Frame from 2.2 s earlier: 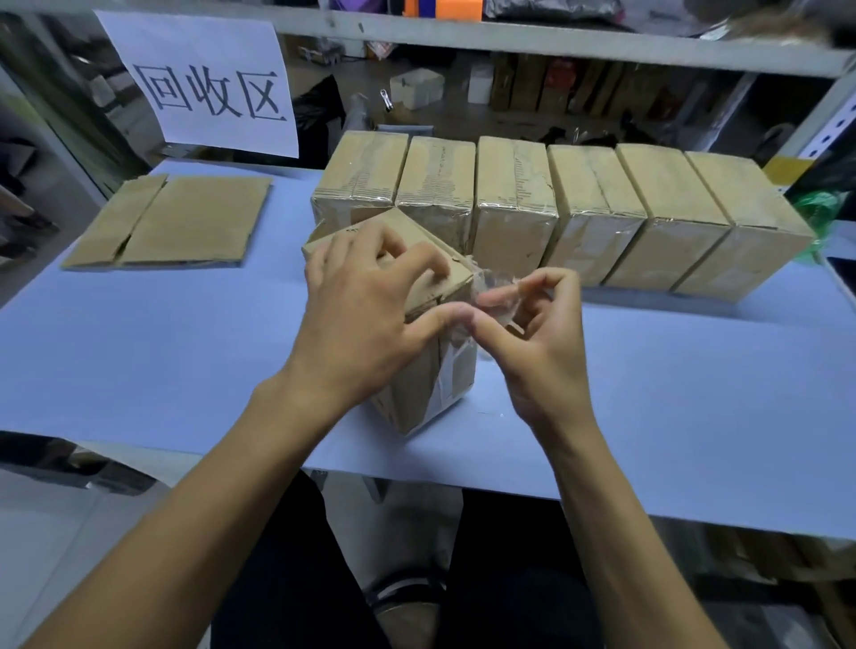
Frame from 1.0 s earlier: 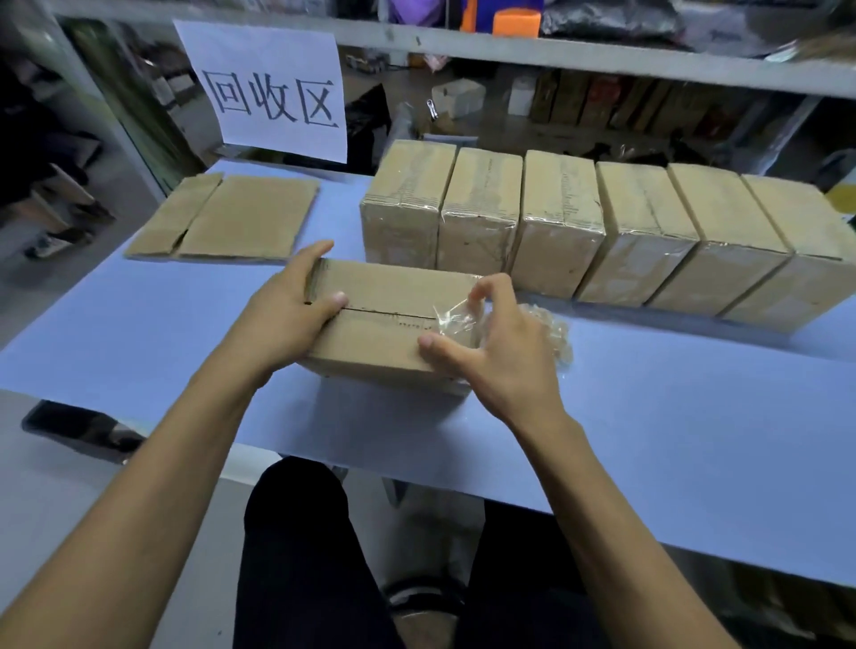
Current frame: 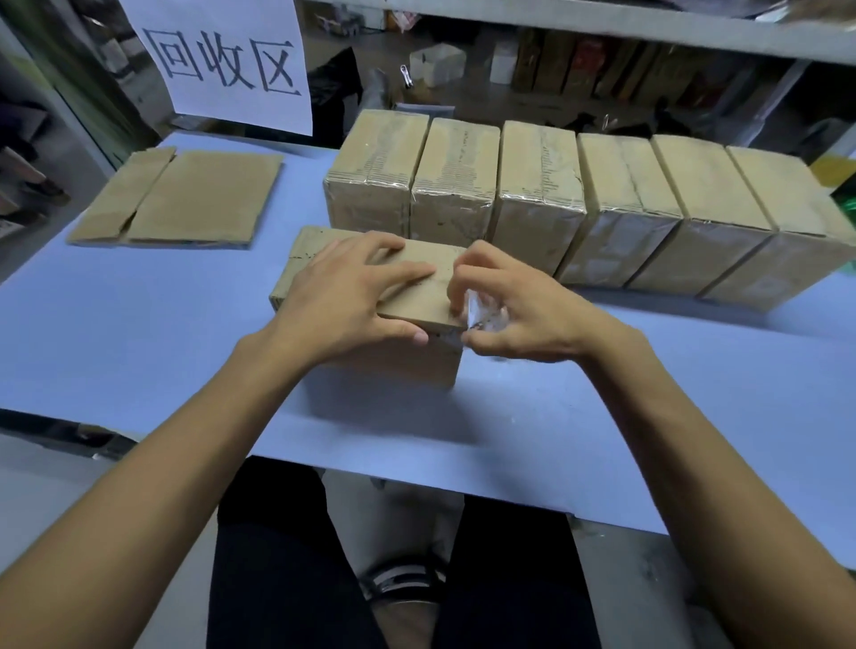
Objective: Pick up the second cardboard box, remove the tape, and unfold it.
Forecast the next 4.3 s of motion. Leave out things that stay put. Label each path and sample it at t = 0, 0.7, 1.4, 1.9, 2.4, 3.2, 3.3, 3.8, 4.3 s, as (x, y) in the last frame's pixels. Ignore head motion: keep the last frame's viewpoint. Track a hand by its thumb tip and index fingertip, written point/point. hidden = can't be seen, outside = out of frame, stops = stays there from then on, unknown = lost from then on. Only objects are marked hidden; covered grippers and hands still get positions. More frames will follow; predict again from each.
small brown cardboard box: (381, 308) (373, 316) (370, 318) (371, 322) (370, 320) (372, 269) (384, 278) (380, 302) (386, 344)
strip of clear packing tape: (481, 312) (478, 301) (506, 311) hidden hidden hidden hidden hidden hidden
left hand: (430, 334)/(429, 267) (450, 346)/(419, 297) (448, 346)/(443, 273) (453, 351)/(430, 291) (447, 355)/(425, 304) (263, 278)/(261, 267) (271, 299)/(279, 292) (349, 303)/(276, 275) (260, 319)/(274, 285)
right hand: (463, 335)/(458, 312) (465, 274)/(478, 287) (513, 326)/(516, 288) (519, 327)/(550, 307) (436, 315)/(444, 249) (441, 278)/(460, 231) (449, 275)/(468, 252) (411, 299)/(449, 246) (462, 264)/(449, 288)

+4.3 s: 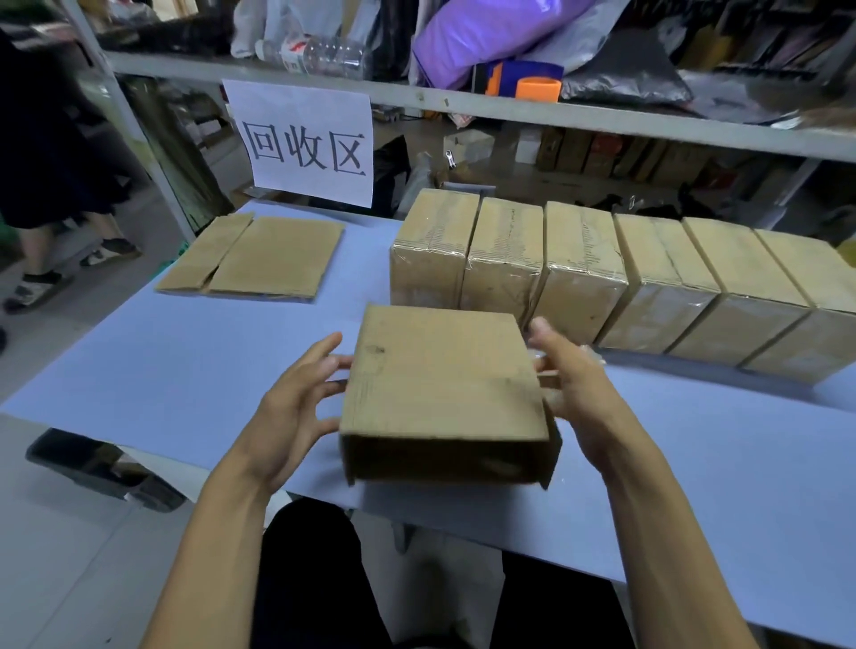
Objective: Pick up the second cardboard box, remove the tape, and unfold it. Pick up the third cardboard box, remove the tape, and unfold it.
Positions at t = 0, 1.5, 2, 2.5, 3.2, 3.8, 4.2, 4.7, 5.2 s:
small brown cardboard box: (448, 395) (418, 337) (389, 407) (237, 333) (255, 254) stops
taped brown cardboard box: (432, 248) (432, 248) (432, 248) (432, 248) (432, 248) (416, 256) (397, 323) (425, 351) (438, 358)
left hand: (353, 365)/(355, 337) (325, 415)/(334, 328) (332, 459)/(318, 423) (163, 422)/(155, 364) (252, 321)/(252, 309) (398, 279)/(390, 246) (366, 361)/(357, 302) (391, 403)/(374, 388) (418, 404)/(417, 386)
right hand: (526, 326)/(511, 346) (498, 381)/(488, 323) (483, 436)/(492, 416) (305, 375)/(327, 332) (329, 291)/(319, 274) (437, 285)/(453, 258) (435, 349)/(438, 331) (428, 362)/(424, 354) (452, 434)/(448, 379)

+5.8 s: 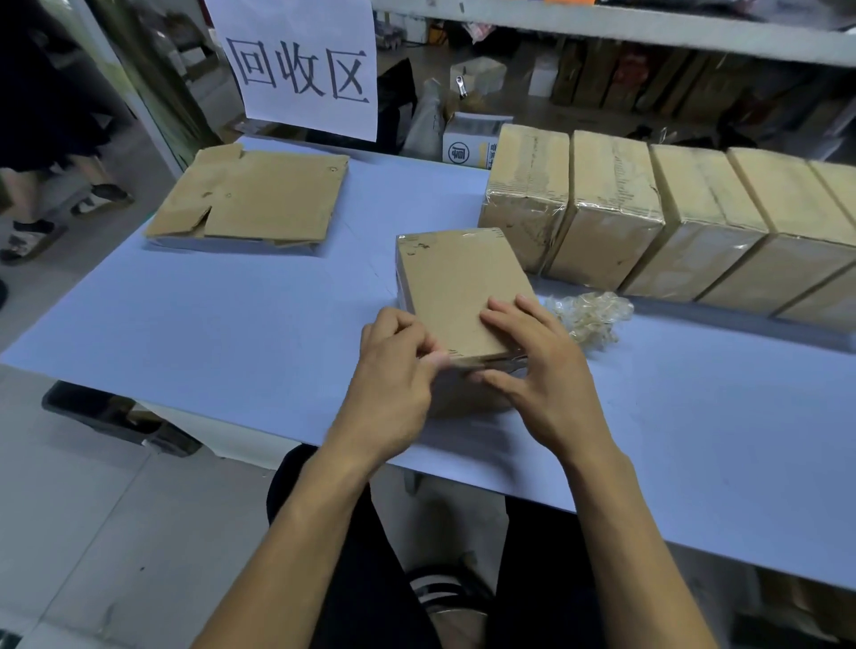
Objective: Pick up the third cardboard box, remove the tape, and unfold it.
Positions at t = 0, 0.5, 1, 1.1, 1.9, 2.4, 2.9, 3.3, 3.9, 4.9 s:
taped brown cardboard box: (461, 305) (464, 305) (482, 292) (488, 294) (482, 299) (487, 298) (484, 300) (467, 303) (471, 298) (464, 304)
strip of clear packing tape: hidden (427, 383) (454, 333) (474, 324) (466, 333) (445, 326) (447, 317) (438, 300) (431, 318) (437, 297)
left hand: (438, 349)/(438, 365) (423, 382)/(407, 398) (444, 335)/(447, 332) (456, 331)/(470, 321) (474, 344)/(461, 342) (451, 328)/(444, 318) (432, 328)/(421, 336) (415, 292)/(411, 302) (423, 334)/(408, 329) (406, 277)/(426, 280)
right hand: (475, 375)/(486, 313) (472, 371)/(483, 310) (510, 355)/(536, 315) (514, 361)/(537, 325) (512, 369)/(507, 311) (511, 369)/(505, 313) (518, 364)/(509, 309) (466, 341)/(467, 275) (448, 320)/(441, 316) (435, 301)/(448, 320)

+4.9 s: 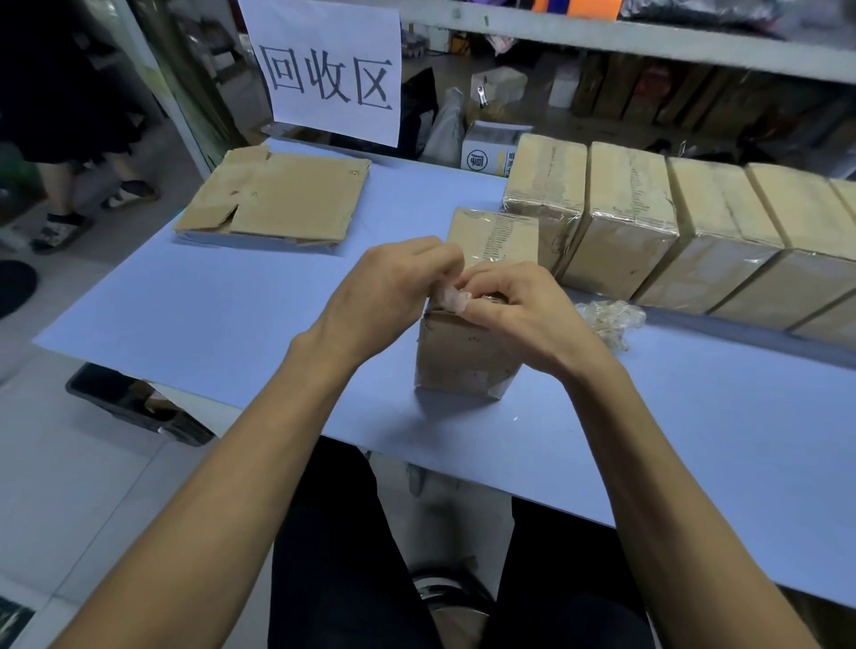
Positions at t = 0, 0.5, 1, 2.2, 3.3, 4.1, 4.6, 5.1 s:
taped brown cardboard box: (477, 305) (476, 303) (474, 310) (456, 355) (456, 351) (470, 313) (471, 321) (478, 325)
strip of clear packing tape: (452, 297) (453, 288) (515, 281) (494, 321) (571, 334) (532, 374) (566, 339) (581, 333)
left hand: (423, 276)/(442, 280) (423, 308)/(426, 304) (412, 314)/(415, 312) (482, 378)/(458, 325) (548, 419)/(521, 309) (503, 375)/(519, 293) (548, 361)/(553, 292) (549, 365)/(554, 305)
right hand: (450, 300)/(462, 319) (456, 303)/(443, 241) (529, 270)/(516, 276) (464, 333)/(477, 323) (576, 331)/(609, 324) (501, 383)/(523, 373) (582, 330)/(614, 299) (581, 330)/(582, 311)

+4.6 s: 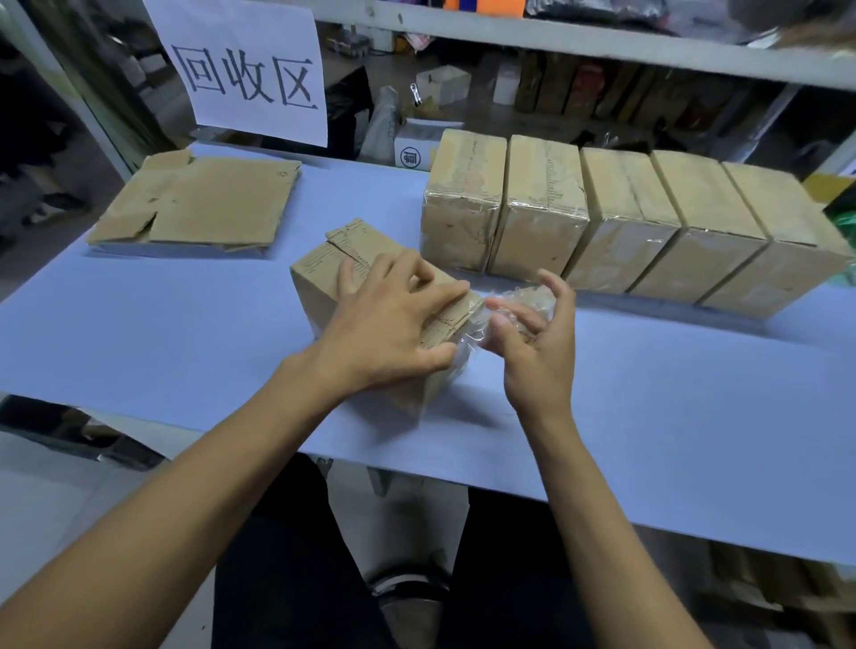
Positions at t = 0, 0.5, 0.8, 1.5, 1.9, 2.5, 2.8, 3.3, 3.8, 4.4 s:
taped brown cardboard box: (385, 314) (391, 318) (401, 308) (398, 306) (368, 300) (337, 305) (336, 307) (340, 307) (338, 305) (346, 296)
crumpled ball of clear tape: (527, 308) (527, 308) (527, 308) (502, 304) stops
strip of clear packing tape: (481, 325) (497, 318) (539, 278) (498, 281) hidden hidden hidden hidden hidden hidden
left hand: (459, 347)/(465, 280) (459, 350)/(466, 293) (436, 340)/(463, 297) (448, 345)/(459, 289) (346, 336)/(350, 268) (365, 362)/(361, 335) (356, 359)/(354, 332) (385, 369)/(366, 328) (364, 365)/(355, 323) (338, 341)/(337, 273)
right hand: (496, 315)/(522, 283) (497, 316)/(497, 297) (555, 280)/(560, 273) (527, 331)/(530, 293) (449, 335)/(447, 326) (373, 351)/(393, 346) (420, 327)/(424, 341) (404, 368)/(414, 347) (435, 349)/(437, 349) (412, 327)/(419, 341)

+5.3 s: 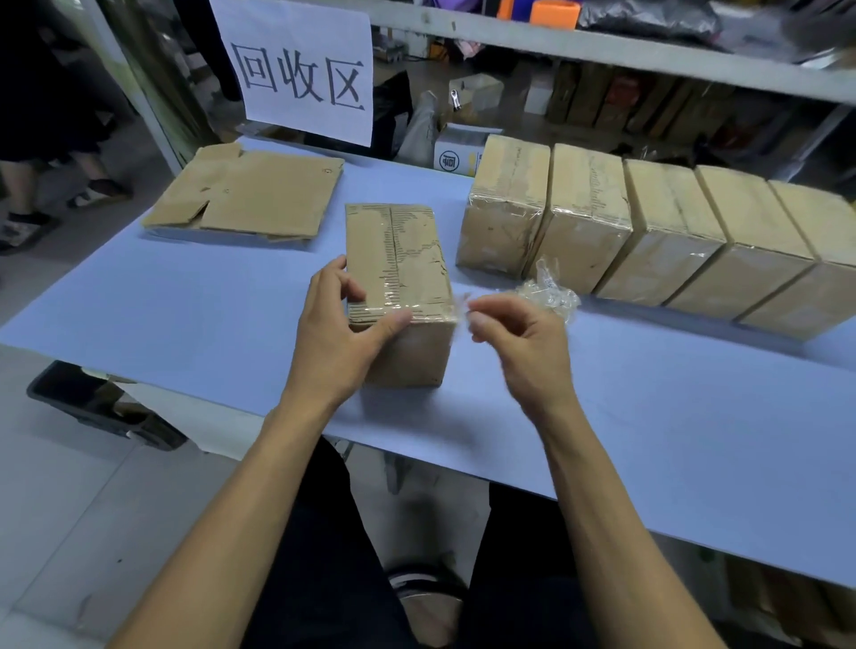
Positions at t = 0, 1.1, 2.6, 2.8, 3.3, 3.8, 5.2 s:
taped brown cardboard box: (399, 294) (427, 300) (415, 292) (409, 292) (407, 283) (410, 282) (425, 294)
crumpled ball of clear tape: (550, 297) (548, 303) (591, 307) stops
left hand: (407, 313)/(363, 291) (393, 329)/(411, 284) (438, 293)/(412, 245) (435, 294)/(405, 258) (413, 296)/(356, 277) (467, 295)/(405, 269) (442, 309)/(441, 300)
right hand: (480, 322)/(473, 309) (564, 306)/(554, 285) (483, 269)/(475, 270) (478, 267)/(471, 268) (460, 260)/(453, 256) (471, 281)/(464, 259) (434, 306)/(458, 295)

